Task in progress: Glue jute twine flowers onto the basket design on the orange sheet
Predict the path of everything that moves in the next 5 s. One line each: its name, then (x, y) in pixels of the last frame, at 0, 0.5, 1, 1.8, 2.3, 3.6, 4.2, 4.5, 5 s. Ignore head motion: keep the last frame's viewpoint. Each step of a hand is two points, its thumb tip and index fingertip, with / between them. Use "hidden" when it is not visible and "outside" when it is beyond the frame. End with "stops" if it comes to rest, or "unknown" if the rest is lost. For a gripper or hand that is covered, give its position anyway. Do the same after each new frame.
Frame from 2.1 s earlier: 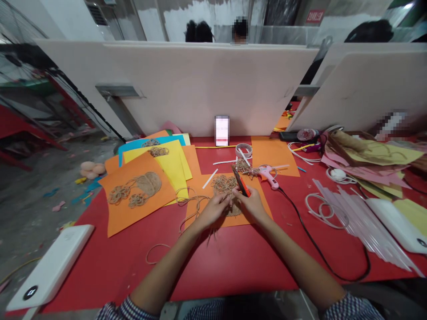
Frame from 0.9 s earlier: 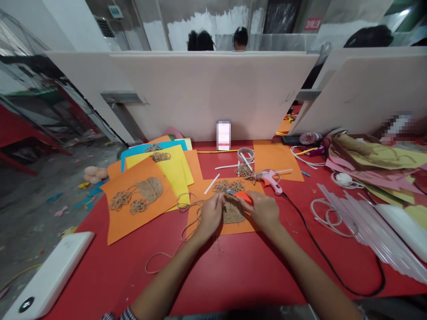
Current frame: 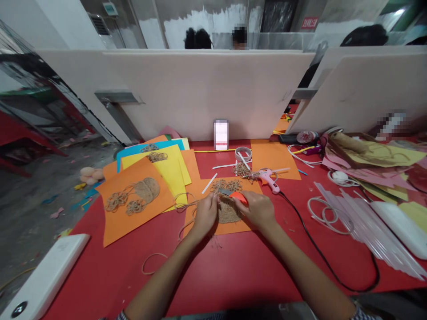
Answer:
orange utility knife: (237, 196) (238, 196) (236, 196) (237, 196) (237, 196) (241, 192) (253, 192) (265, 197) (265, 197)
bunch of short jute twine strands: (216, 199) (219, 199) (219, 200) (218, 199) (217, 199) (231, 209) (212, 218) (222, 211) (224, 212)
left hand: (217, 195)/(219, 205) (220, 197)/(220, 207) (221, 199)/(222, 208) (218, 197)/(220, 207) (218, 196)/(219, 207) (231, 207)/(231, 215) (222, 194)/(223, 203) (229, 200)/(229, 209) (230, 201)/(230, 211)
right hand: (234, 198)/(241, 197) (235, 196)/(243, 197) (233, 198)/(241, 196) (234, 197)/(242, 195) (234, 197)/(242, 196) (238, 194)/(247, 194) (249, 192)/(254, 188) (233, 198)/(229, 192) (232, 202)/(229, 197)

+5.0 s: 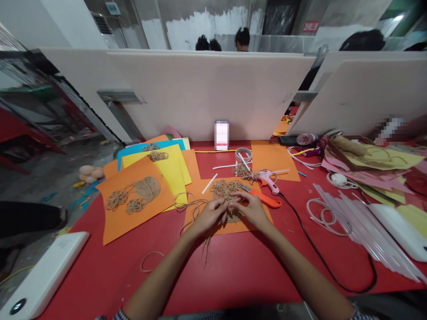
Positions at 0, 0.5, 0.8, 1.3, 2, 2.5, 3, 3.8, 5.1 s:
bunch of short jute twine strands: (223, 212) (223, 212) (223, 212) (213, 216) (213, 214) (229, 196) (229, 203) (227, 201) (236, 197)
long jute twine strand: (190, 214) (190, 214) (189, 215) (188, 218) (169, 229) stops
left hand: (230, 201)/(230, 211) (229, 201)/(230, 213) (230, 205)/(229, 217) (194, 185)/(198, 190) (180, 178)/(175, 172) unknown
right hand: (231, 203)/(229, 197) (231, 204)/(230, 206) (228, 206)/(227, 206) (233, 203)/(232, 205) (231, 202)/(230, 204) (234, 193)/(234, 195) (233, 201)/(234, 201) (230, 199)/(233, 200) (235, 199)/(239, 201)

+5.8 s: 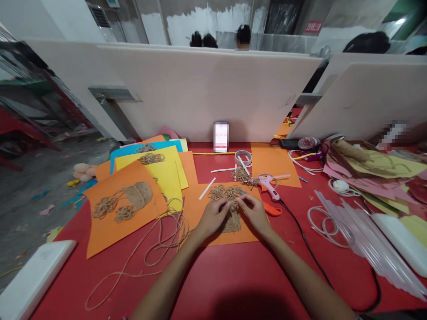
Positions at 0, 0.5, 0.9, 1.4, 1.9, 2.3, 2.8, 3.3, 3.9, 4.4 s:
right hand: (237, 199)/(238, 205) (237, 199)/(235, 201) (236, 201)/(236, 204) (235, 201)/(235, 203) (234, 204)/(232, 202) (238, 201)/(235, 197) (230, 211)/(232, 214) (233, 206)/(233, 209) (232, 208)/(234, 213) (234, 208)/(237, 211)

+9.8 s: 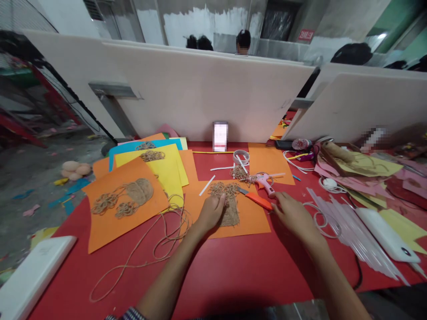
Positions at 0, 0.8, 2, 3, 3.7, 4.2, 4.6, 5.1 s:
bunch of short jute twine strands: (224, 200) (226, 199) (229, 201) (229, 202) (231, 199) stops
left hand: (224, 194)/(221, 209) (227, 194)/(224, 207) (232, 199)/(231, 213) (229, 199)/(229, 202) (230, 198)/(230, 199) (232, 195)/(230, 200) stops
right hand: (271, 203)/(269, 201) (229, 197)/(230, 198) (233, 202)/(232, 202) (232, 198)/(232, 198) (231, 199)/(235, 197) (236, 199)/(236, 198) (233, 201)/(232, 198) (233, 199)/(233, 202)

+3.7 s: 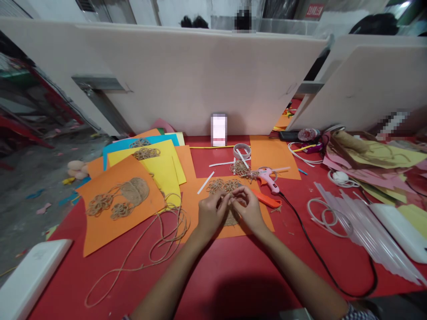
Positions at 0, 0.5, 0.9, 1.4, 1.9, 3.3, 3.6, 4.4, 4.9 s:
bunch of short jute twine strands: (230, 197) (232, 197) (228, 197) (232, 196) (229, 196) (229, 201) (228, 201) (213, 213) (215, 213)
left hand: (229, 197)/(229, 198) (231, 193)/(229, 198) (229, 192)/(228, 198) (230, 194)/(229, 197) (229, 193)/(228, 198) (233, 196)/(235, 203) (233, 196)/(231, 201) (221, 196)/(213, 204) (220, 194)/(213, 204)
right hand: (230, 198)/(234, 195) (235, 198)/(236, 197) (232, 200)/(231, 197) (233, 198)/(233, 200) (229, 200)/(231, 198) (239, 191)/(240, 198) (233, 194)/(234, 199) (229, 209)/(219, 200) (228, 210)/(219, 199)

